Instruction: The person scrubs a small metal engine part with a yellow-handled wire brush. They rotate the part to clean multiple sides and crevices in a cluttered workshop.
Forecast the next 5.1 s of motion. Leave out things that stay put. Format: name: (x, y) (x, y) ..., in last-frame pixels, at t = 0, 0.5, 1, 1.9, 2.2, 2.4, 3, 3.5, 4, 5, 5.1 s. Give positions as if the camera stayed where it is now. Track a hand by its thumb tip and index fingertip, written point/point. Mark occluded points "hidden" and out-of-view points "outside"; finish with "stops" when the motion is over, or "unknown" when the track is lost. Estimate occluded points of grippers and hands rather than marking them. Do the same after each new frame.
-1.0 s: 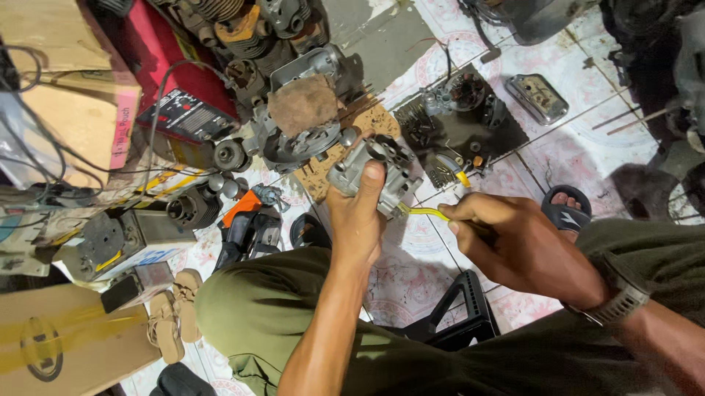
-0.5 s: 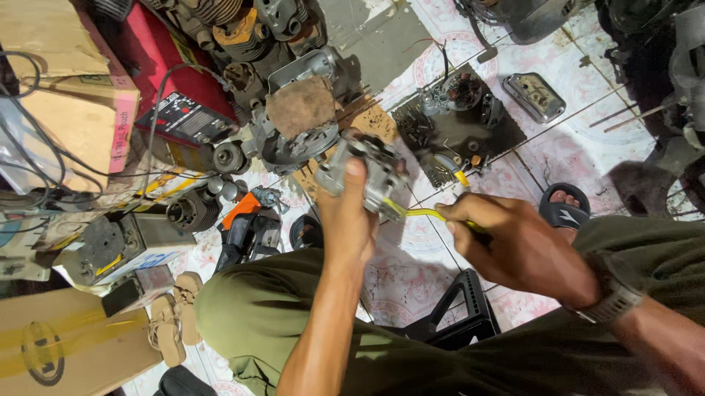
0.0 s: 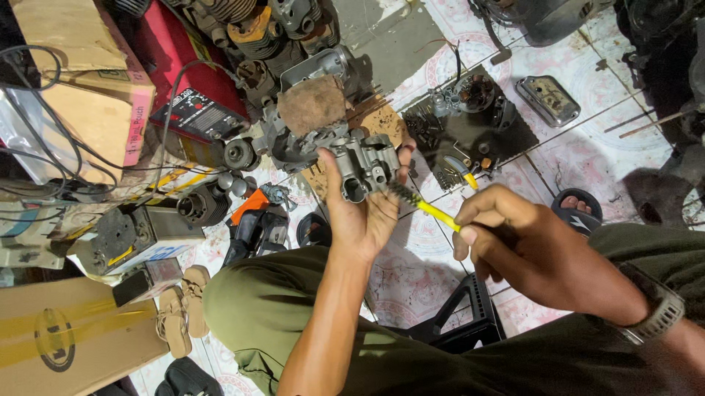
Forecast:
small silver metal carburetor body: (365, 165) (374, 167) (378, 163) (390, 163) (411, 166) (415, 167) (430, 165) (425, 166) (433, 167) (402, 166) (402, 166)
yellow-handled wire brush: (449, 221) (451, 238) (450, 225) (445, 221) (471, 212) (470, 207) (484, 203) (487, 214) (495, 215) (557, 230) (554, 225)
left hand: (324, 152)/(394, 146) (325, 155)/(406, 141) (334, 159)/(395, 134) (351, 153)/(399, 144) (370, 153)/(418, 141) (375, 151)/(418, 143) (389, 149)/(429, 147) (381, 148)/(425, 139) (387, 148)/(438, 146) (365, 151)/(423, 147) (369, 156)/(416, 152)
right hand: (464, 238)/(463, 234) (470, 261)/(456, 243) (475, 248)/(456, 230) (435, 246)/(439, 229) (451, 227)/(452, 205) (450, 221)/(452, 188) (456, 212)/(462, 187) (470, 221)/(469, 199) (470, 218)/(469, 204) (565, 236)/(567, 222) (559, 232)/(566, 215)

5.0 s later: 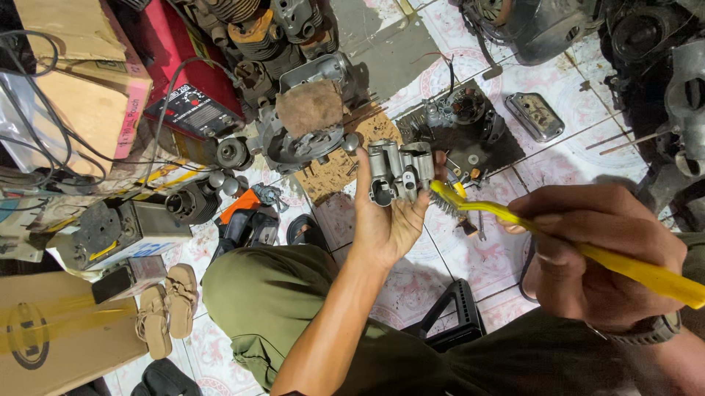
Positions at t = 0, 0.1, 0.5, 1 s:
small silver metal carburetor body: (399, 169) (399, 170) (396, 166) (389, 159)
yellow-handled wire brush: (545, 231) (542, 226) (533, 222) (541, 178)
left hand: (364, 153)/(420, 152) (367, 158)/(412, 157) (363, 158)/(402, 148) (356, 158)/(384, 151)
right hand: (552, 236)/(554, 224) (546, 232)/(553, 217) (537, 233)/(534, 215) (561, 185)/(589, 173)

